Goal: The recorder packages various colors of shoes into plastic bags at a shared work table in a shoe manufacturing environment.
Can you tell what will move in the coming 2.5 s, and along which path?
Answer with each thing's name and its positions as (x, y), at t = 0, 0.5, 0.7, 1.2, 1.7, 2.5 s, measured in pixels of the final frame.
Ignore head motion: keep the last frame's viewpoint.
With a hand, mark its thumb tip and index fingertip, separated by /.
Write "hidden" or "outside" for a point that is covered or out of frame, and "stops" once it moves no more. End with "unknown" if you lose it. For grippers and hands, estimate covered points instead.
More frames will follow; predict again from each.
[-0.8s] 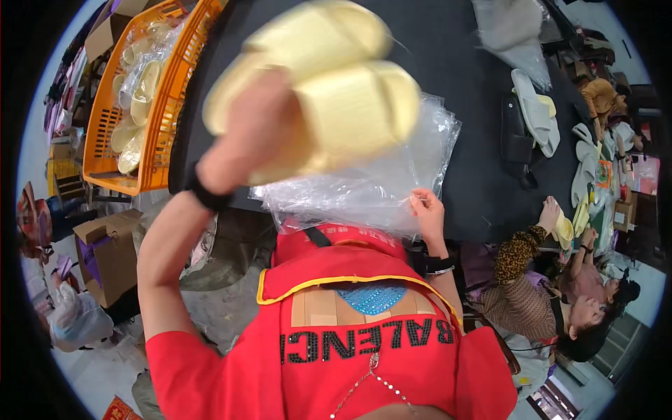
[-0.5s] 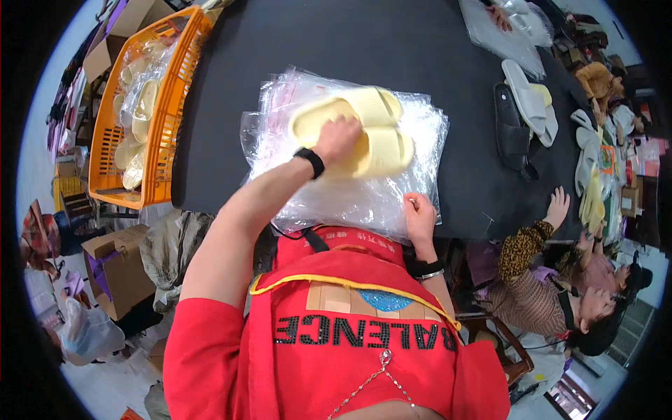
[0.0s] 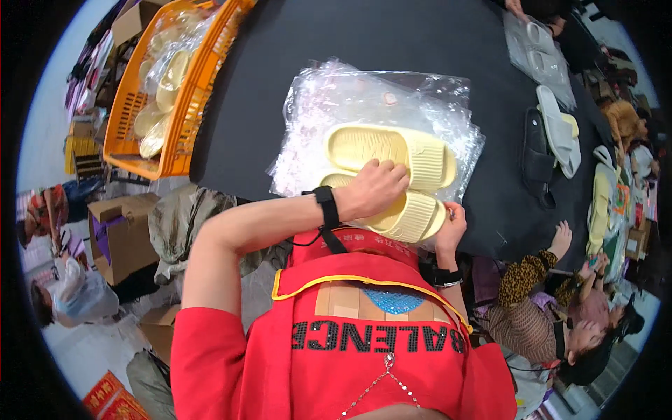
pair of pale yellow slippers: (388, 181) (267, 143) (308, 152) (259, 102) (336, 148) (363, 123)
left hand: (391, 192)/(396, 184) (261, 151)/(259, 145) (307, 155)/(308, 148) (244, 106)/(245, 100) (333, 156)/(334, 148) (358, 130)/(363, 122)
right hand: (446, 207)/(446, 203) (441, 216)/(441, 210) (441, 177)/(438, 170) (458, 149)/(453, 144) (445, 152)/(441, 141) (382, 226)/(387, 193)

